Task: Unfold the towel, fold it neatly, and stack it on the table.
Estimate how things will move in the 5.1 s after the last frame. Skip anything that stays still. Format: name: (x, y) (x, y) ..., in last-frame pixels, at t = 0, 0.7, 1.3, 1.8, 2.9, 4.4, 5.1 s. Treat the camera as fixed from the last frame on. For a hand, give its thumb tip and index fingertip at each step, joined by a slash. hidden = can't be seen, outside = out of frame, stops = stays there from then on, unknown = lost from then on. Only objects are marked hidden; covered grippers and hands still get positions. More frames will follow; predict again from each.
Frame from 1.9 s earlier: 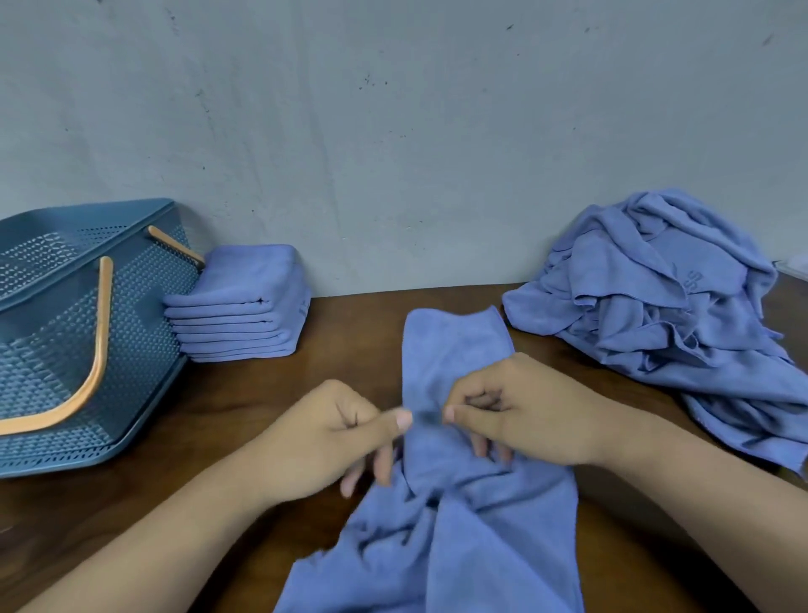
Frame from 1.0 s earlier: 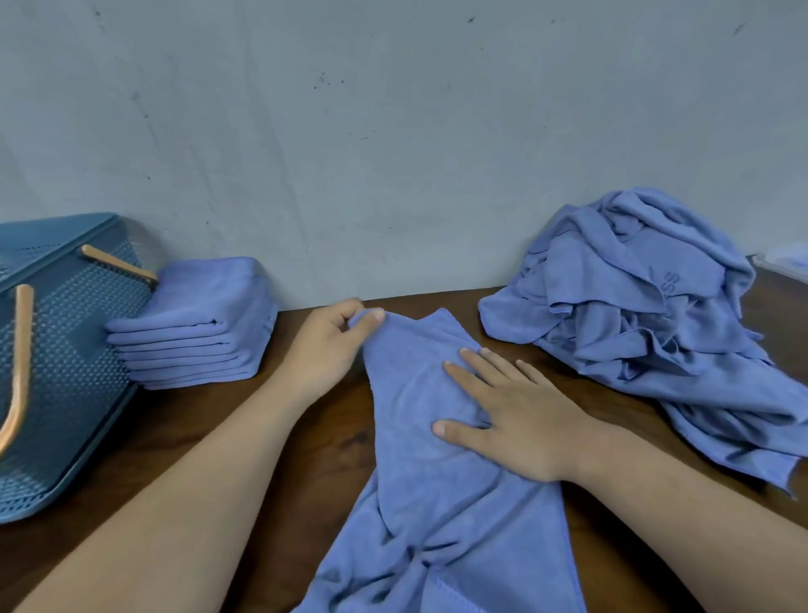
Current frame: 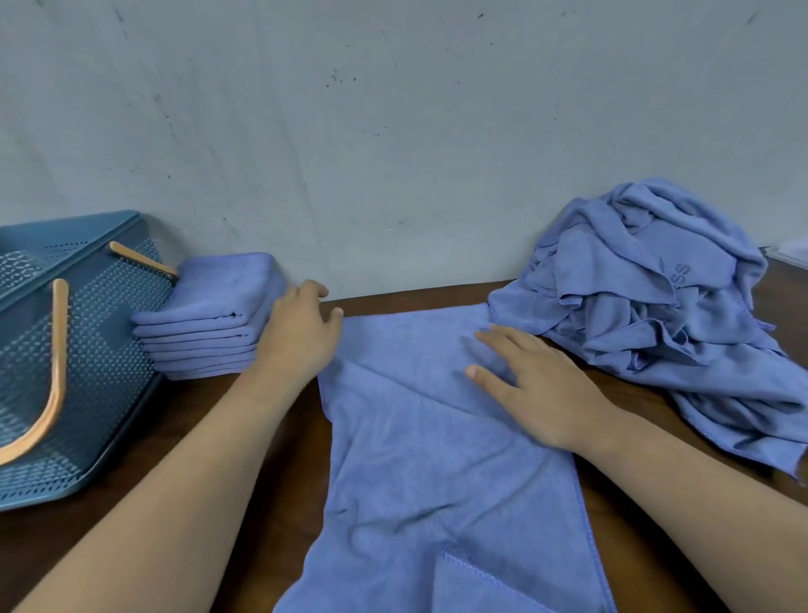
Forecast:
blue microfiber towel with printed logo: (442, 461) (416, 452) (403, 483) (409, 500) (409, 522) (420, 510) (416, 528)
left hand: (335, 308)/(323, 297) (334, 334)/(336, 338) (309, 419)/(290, 447) (290, 453)/(266, 420) outside outside outside
right hand: (471, 368)/(475, 332) (477, 352)/(472, 356) (481, 544)/(482, 546) outside (691, 586)/(664, 584) (614, 567)/(599, 594) (638, 551)/(608, 554)

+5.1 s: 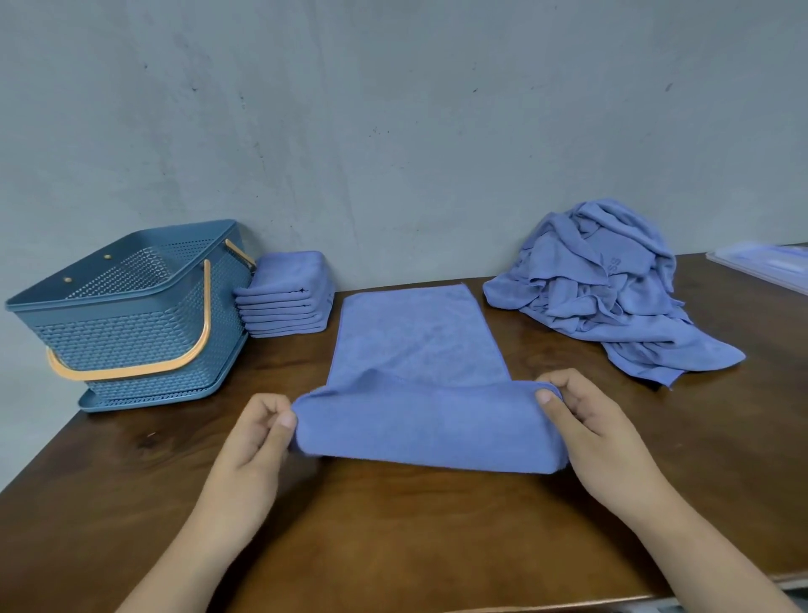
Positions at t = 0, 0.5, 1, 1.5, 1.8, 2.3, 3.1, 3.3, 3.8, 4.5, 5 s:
blue microfiber towel with printed logo: (427, 392) (427, 406) (418, 398) (415, 390) (421, 424) (427, 438) (429, 427) (429, 427) (428, 428) (422, 424) (427, 433)
left hand: (295, 412)/(293, 430) (344, 451)/(344, 425) (311, 394)/(313, 389) (405, 358)/(404, 343) (416, 405)/(409, 362) (394, 366)/(393, 346) (360, 360)/(354, 330) (359, 357)/(351, 331) (348, 388)/(349, 386) (347, 347)/(338, 326) (352, 352)/(352, 359)
right hand: (542, 392)/(528, 397) (533, 398)/(520, 412) (514, 347)/(500, 354) (420, 360)/(416, 335) (425, 401)/(422, 356) (437, 377)/(430, 347) (462, 354)/(456, 328) (461, 363)/(464, 323) (488, 379)/(479, 371) (471, 334)/(468, 319) (483, 356)/(475, 358)

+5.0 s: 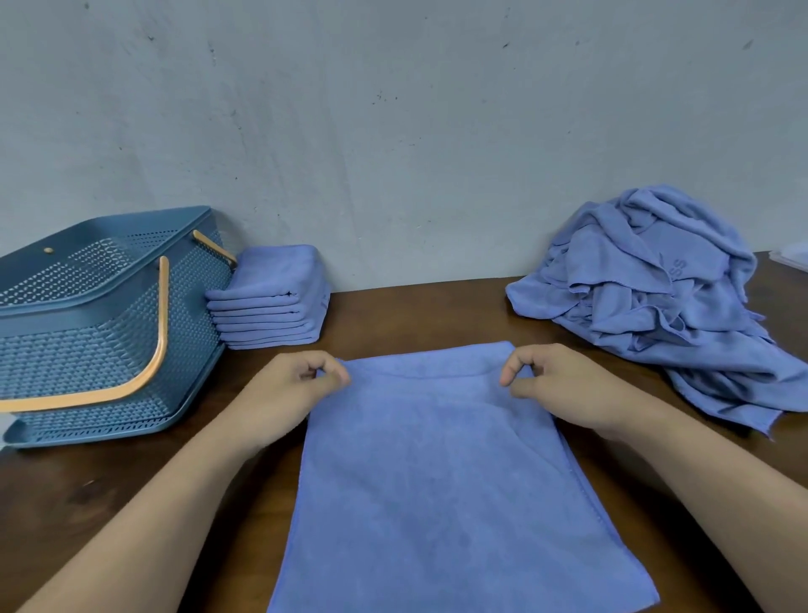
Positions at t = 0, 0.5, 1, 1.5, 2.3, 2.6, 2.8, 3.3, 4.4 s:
blue microfiber towel with printed logo: (442, 480) (443, 469) (441, 468) (446, 464) (443, 462) (438, 460) (437, 455) (441, 458) (432, 442)
left hand: (348, 377)/(348, 385) (344, 385)/(352, 374) (344, 387)/(346, 376) (330, 384)/(335, 359) (382, 389)/(366, 351) (462, 398)/(462, 367) (444, 360)/(444, 336) (440, 405)/(445, 365) (401, 486)/(388, 415)
right hand: (514, 383)/(505, 386) (522, 337)/(504, 341) (506, 350)/(486, 333) (508, 355)/(497, 352) (506, 352)/(495, 332) (499, 354)/(497, 339) (500, 352)/(497, 341) (467, 395)/(450, 371) (498, 491)/(489, 416)

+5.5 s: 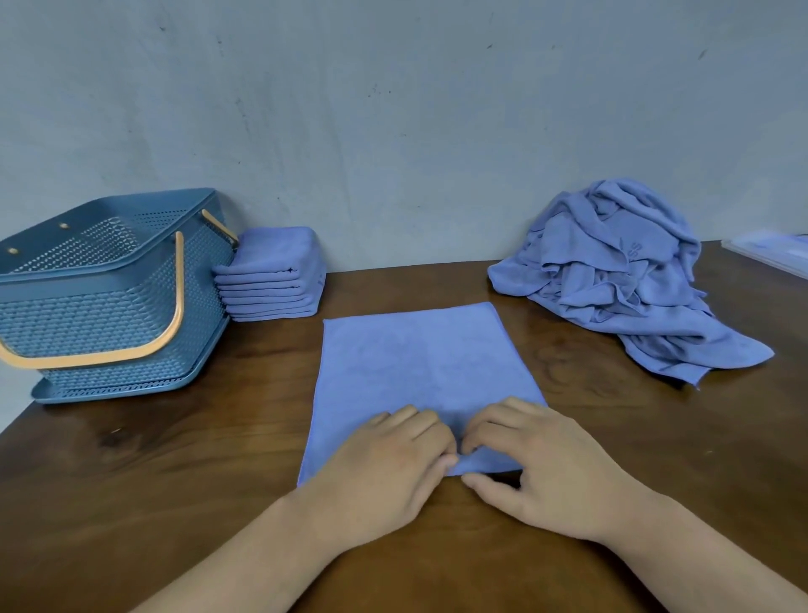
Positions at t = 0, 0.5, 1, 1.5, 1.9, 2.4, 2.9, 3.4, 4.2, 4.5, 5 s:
blue microfiber towel with printed logo: (423, 389) (424, 389) (428, 385) (433, 393) (428, 349) (426, 364) stops
left hand: (449, 448)/(441, 459) (457, 452)/(444, 459) (335, 467)/(348, 456) (318, 453)/(325, 454) (328, 318)/(345, 322) (339, 343)/(353, 321) (336, 340)/(346, 313) (363, 344)/(353, 296) (409, 368)/(401, 324) (400, 367)/(379, 320) (449, 351)/(454, 319)
right hand: (463, 476)/(464, 460) (471, 460)/(472, 455) (541, 442)/(516, 426) (555, 419)/(535, 413) (514, 299)/(508, 311) (502, 331)/(484, 314) (503, 328)/(491, 306) (489, 342)/(482, 313) (431, 366)/(433, 323) (452, 355)/(460, 314) (453, 353)/(460, 313)

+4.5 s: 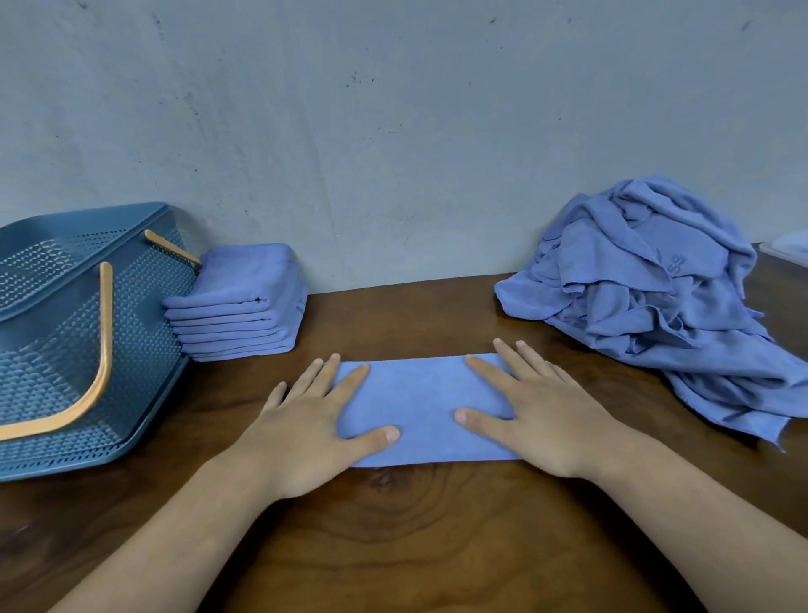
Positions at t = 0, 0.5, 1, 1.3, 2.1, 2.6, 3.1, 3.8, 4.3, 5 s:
blue microfiber towel with printed logo: (423, 411) (423, 411) (435, 451) (435, 450) (437, 447) (438, 444) (434, 439) (432, 442) (426, 440) (426, 431)
left hand: (394, 428)/(368, 360) (456, 402)/(460, 356) (471, 453)/(461, 380) (475, 464)/(460, 377) (475, 463)/(458, 377) (473, 461)/(456, 375) (460, 431)/(443, 366) (322, 453)/(331, 393) (305, 401)/(307, 413) (340, 421)/(356, 394)
right hand: (460, 410)/(467, 350) (462, 409)/(467, 348) (499, 397)/(481, 368) (493, 401)/(512, 390) (523, 406)/(517, 357) (521, 370)/(517, 360) (510, 413)/(515, 343) (504, 445)/(505, 363) (492, 413)/(487, 336) (503, 438)/(501, 365)

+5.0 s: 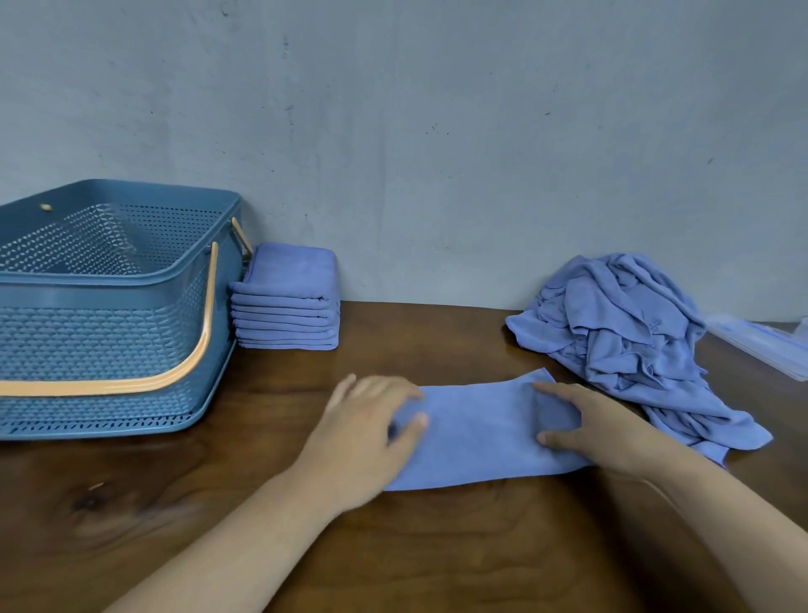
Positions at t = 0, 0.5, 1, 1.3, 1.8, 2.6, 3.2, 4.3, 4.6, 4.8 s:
blue microfiber towel with printed logo: (467, 432) (471, 425) (422, 432) (417, 432) (417, 430) (426, 430) (427, 425) (419, 423) (389, 407) (380, 391)
left hand: (421, 412)/(424, 392) (419, 429)/(418, 388) (349, 401)/(362, 379) (348, 397)/(361, 375) (379, 414)/(385, 388) (413, 442)/(384, 376) (395, 412)/(365, 359) (360, 354)/(373, 370) (311, 347)/(339, 338) (304, 342)/(334, 354)
right hand: (535, 443)/(529, 385) (534, 382)/(511, 345) (422, 418)/(401, 373) (391, 412)/(385, 367) (431, 426)/(418, 393) (428, 436)/(420, 379) (451, 388)/(461, 390) (440, 380)/(430, 370) (432, 388)/(452, 325) (430, 371)/(405, 349)

